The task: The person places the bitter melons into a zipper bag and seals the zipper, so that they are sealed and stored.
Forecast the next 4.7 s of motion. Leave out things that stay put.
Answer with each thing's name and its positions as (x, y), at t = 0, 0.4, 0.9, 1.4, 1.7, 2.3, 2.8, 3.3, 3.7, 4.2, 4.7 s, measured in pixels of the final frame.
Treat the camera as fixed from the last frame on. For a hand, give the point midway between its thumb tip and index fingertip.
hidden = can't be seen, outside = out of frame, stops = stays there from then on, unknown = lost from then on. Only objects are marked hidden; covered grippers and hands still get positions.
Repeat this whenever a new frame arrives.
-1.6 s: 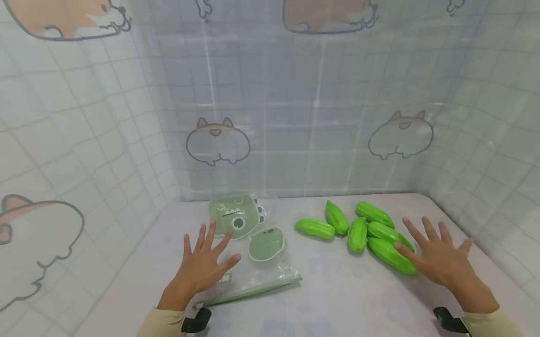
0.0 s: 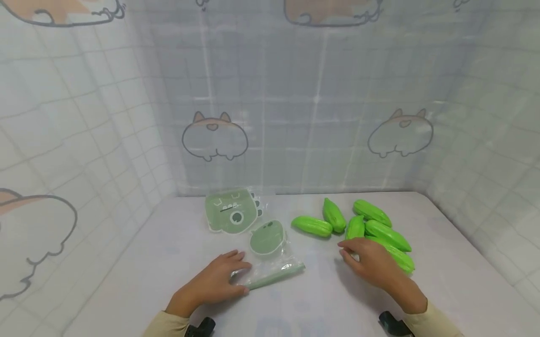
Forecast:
clear zipper bag with green dinosaur print: (248, 239) (252, 236) (254, 233) (255, 232) (255, 233) (255, 231) stops
left hand: (242, 281) (246, 278) (251, 273) (253, 276) (253, 275) (254, 264) (251, 265) (243, 272) (242, 266) (242, 257) (242, 251)
right hand: (334, 251) (316, 254) (302, 263) (293, 272) (290, 275) (285, 275) (278, 280) stops

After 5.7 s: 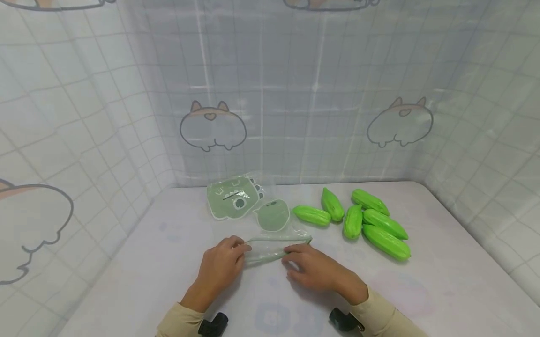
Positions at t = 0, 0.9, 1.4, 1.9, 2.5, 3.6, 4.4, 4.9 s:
left hand: (237, 251) (245, 247) (236, 257) (241, 250) (244, 242) (247, 245) stops
right hand: (279, 270) (277, 270) (278, 269) (277, 269) (277, 269) (279, 268) (281, 267) (290, 262)

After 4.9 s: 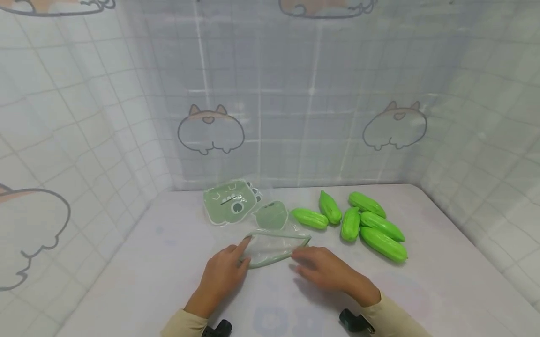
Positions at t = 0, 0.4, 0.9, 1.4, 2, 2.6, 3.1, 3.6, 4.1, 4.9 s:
right hand: (288, 265) (306, 259) (332, 245) (354, 234) (379, 228) (394, 229) (395, 234) (393, 240) (391, 245) (389, 250)

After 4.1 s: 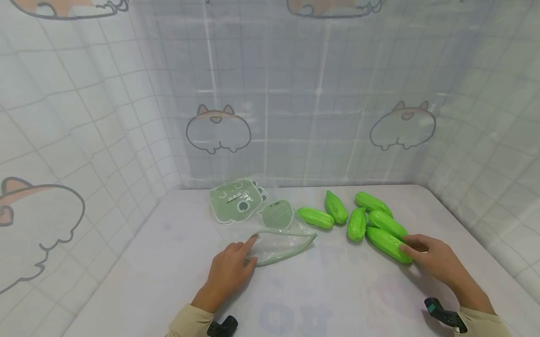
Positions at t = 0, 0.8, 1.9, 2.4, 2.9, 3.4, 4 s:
green bitter melon: (389, 244) (389, 247) (392, 239) (391, 238) (388, 236) (381, 236) (366, 239)
right hand: (397, 246) (395, 251) (399, 241) (395, 239) (392, 236) (384, 235) (369, 239)

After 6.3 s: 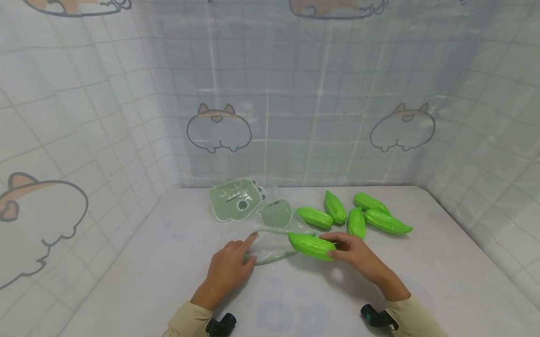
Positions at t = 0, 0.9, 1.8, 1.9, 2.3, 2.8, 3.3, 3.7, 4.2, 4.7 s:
green bitter melon: (312, 246) (295, 249) (287, 248) (286, 247) (282, 248) (279, 250) (275, 249) (273, 246) stops
right hand: (317, 247) (298, 251) (287, 247) (287, 247) (281, 248) (278, 250) stops

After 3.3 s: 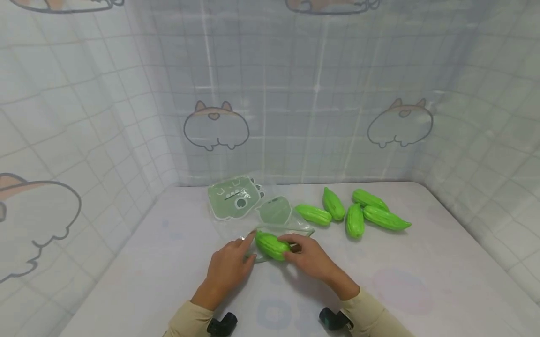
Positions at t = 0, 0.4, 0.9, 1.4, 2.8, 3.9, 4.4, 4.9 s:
green bitter melon: (273, 246) (272, 243) (271, 242) (270, 242) (269, 242) (266, 244) (266, 240) (265, 237)
right hand: (272, 249) (272, 248) (275, 248) (275, 248) (274, 252) (264, 260) (264, 256) (264, 248)

